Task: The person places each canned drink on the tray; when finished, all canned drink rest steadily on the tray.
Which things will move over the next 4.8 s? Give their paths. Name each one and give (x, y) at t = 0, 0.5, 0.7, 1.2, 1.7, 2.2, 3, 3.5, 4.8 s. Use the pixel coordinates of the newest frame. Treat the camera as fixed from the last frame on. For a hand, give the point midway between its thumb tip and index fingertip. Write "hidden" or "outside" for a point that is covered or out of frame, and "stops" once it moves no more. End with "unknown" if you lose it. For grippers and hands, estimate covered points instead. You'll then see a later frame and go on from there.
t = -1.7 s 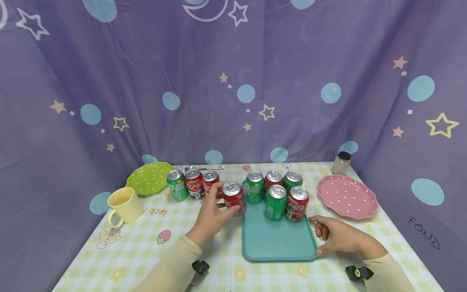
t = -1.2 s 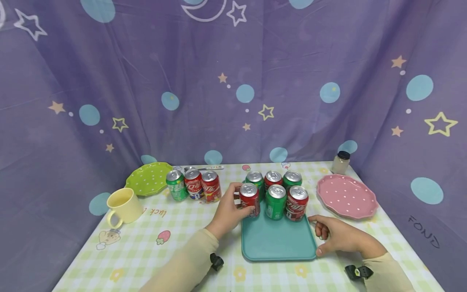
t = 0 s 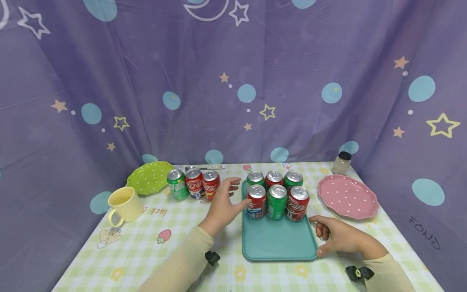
green soda can: (178, 185) (178, 185) (178, 185) (177, 185) (177, 185) (169, 179) (231, 201) (276, 220) (302, 224)
left hand: (239, 189) (173, 172) (169, 175) (170, 178) (169, 178) (161, 174) (225, 196) (273, 213) (299, 217)

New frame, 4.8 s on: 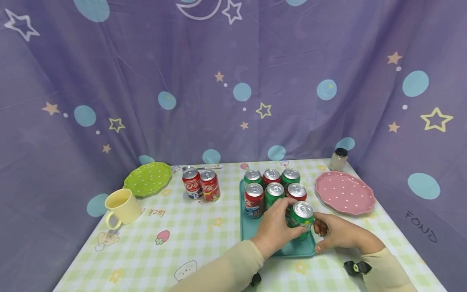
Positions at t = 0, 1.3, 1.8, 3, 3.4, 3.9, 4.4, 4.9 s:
red cola can: (193, 183) (193, 183) (193, 184) (177, 168) (198, 167) (249, 198) (269, 215) (276, 221)
left hand: (297, 214) (189, 165) (180, 177) (169, 164) (191, 164) (244, 193) (265, 210) (273, 216)

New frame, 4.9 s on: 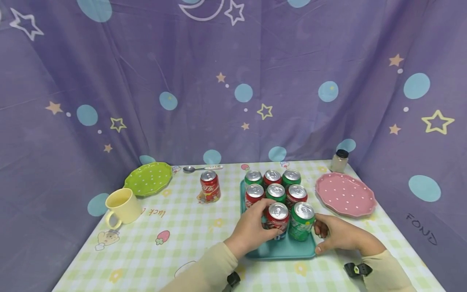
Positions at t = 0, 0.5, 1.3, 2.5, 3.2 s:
red cola can: (210, 186) (210, 186) (210, 186) (210, 186) (224, 201)
left hand: (274, 216) (273, 216) (237, 186) (206, 182) (219, 197)

